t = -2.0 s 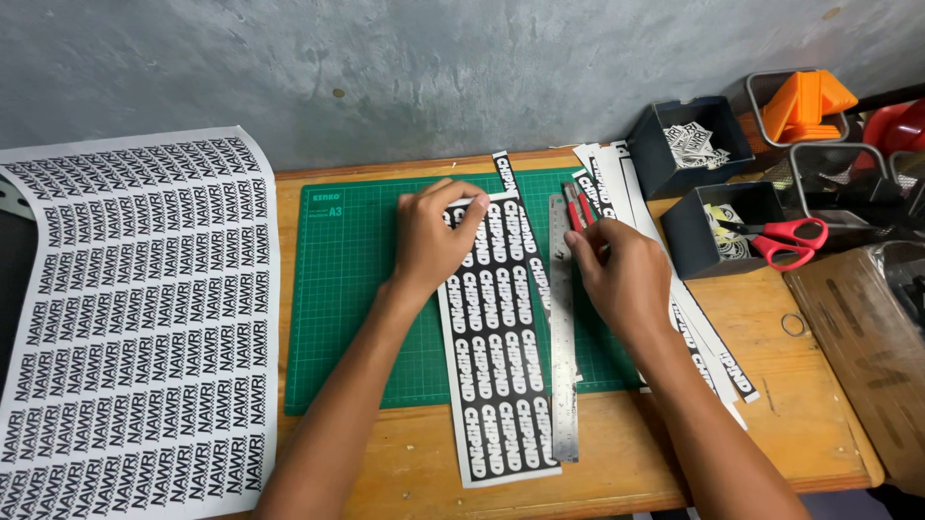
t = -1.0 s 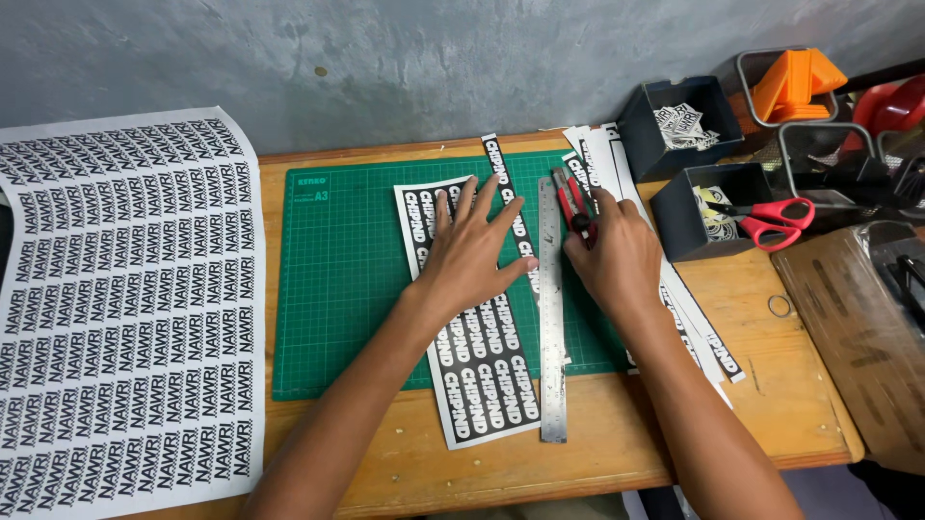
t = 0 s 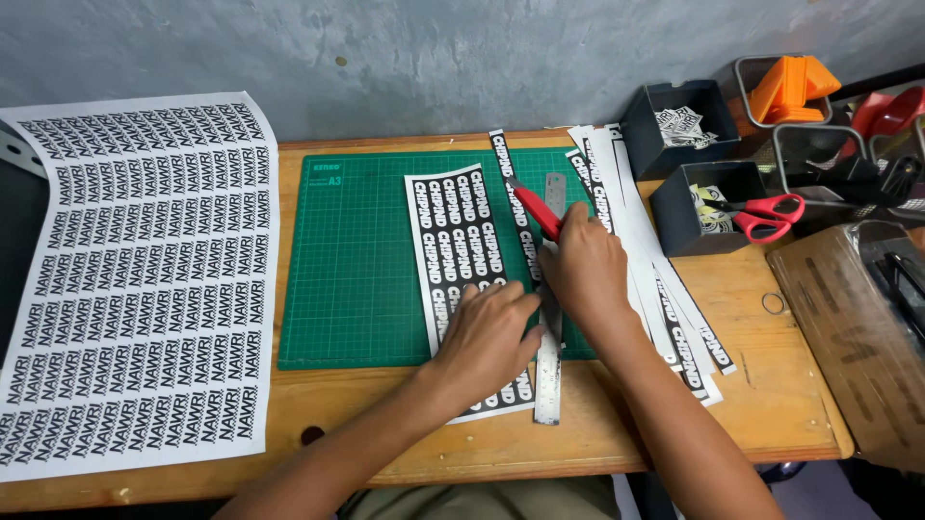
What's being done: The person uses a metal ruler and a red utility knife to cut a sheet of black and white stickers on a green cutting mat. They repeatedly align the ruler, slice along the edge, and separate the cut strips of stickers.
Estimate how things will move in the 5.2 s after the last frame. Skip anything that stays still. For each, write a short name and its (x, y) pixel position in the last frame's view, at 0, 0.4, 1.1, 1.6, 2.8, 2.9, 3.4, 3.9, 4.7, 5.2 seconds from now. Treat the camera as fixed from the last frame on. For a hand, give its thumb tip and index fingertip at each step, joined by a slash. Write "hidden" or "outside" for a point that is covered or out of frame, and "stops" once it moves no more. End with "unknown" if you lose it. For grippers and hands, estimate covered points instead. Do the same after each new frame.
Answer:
black and white CHIPIND sticker sheet: (467, 289) (439, 277) (459, 284) (457, 282) (457, 265) (456, 264) (434, 252) (430, 252) (426, 255) (444, 264)
metal ruler: (551, 296) (569, 297) (482, 309) (481, 305) (470, 238) (468, 238) (448, 228) (436, 234) (428, 227) (447, 230)
red utility knife: (538, 211) (530, 210) (504, 236) (544, 224) (475, 271) (469, 279) (462, 291) (490, 259) (491, 268) (524, 252)
narrow CHIPIND sticker strip: (526, 241) (526, 241) (526, 241) (582, 204) (589, 226) stops
left hand: (540, 329)/(535, 311) (491, 298)/(507, 286) (443, 276)/(448, 209) (478, 286)/(453, 223) (460, 218)/(437, 170) (460, 217)/(441, 172) (448, 214)/(411, 164) (439, 237)/(384, 183) (416, 243)/(366, 186) (449, 287)/(443, 220)
right hand: (545, 255)/(569, 234) (557, 241)/(565, 229) (498, 264)/(504, 251) (587, 254)/(567, 227) (505, 293)/(496, 277) (502, 297)/(483, 265) (513, 307)/(480, 287) (478, 290)/(496, 268) (514, 291)/(518, 274) (538, 280)/(550, 259)

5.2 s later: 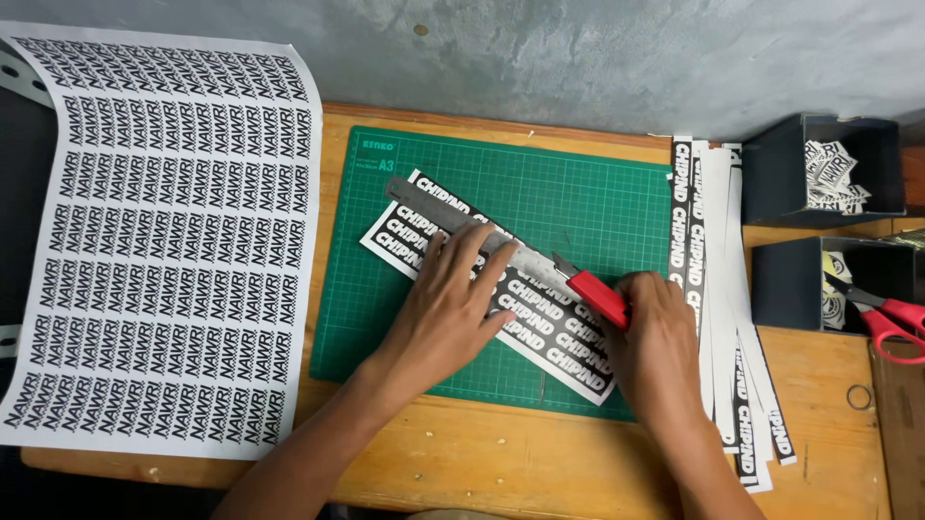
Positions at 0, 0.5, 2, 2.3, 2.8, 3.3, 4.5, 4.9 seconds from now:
black and white CHIPIND sticker sheet: (502, 287) (495, 277) (469, 284) (465, 275) (472, 275) (469, 272) stops
metal ruler: (513, 253) (548, 227) (526, 290) (522, 288) (525, 283) stops
red utility knife: (597, 293) (633, 296) (583, 298) (571, 302) (571, 314) (562, 323) (577, 323) (575, 324)
left hand: (505, 319)/(514, 247) (507, 308)/(483, 210) (541, 349)/(528, 248) (536, 347)/(526, 244) (539, 332)/(533, 245) (534, 334)/(528, 243) stops
right hand: (602, 318)/(623, 303) (615, 317)/(625, 309) (567, 309)/(592, 302) (569, 320)/(590, 306) (608, 325)/(604, 295) (610, 320)/(597, 316) (625, 331)/(604, 315) (622, 329)/(604, 317)

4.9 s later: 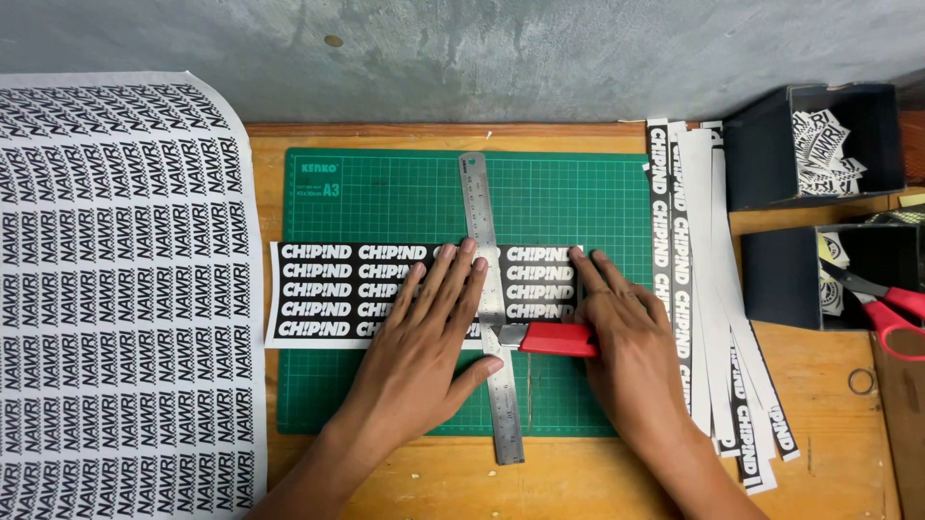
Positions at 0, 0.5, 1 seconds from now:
red utility knife: (554, 338) (556, 336) (581, 323)
right hand: (604, 338)/(583, 329) (606, 336)/(586, 329) (608, 326)/(610, 319)

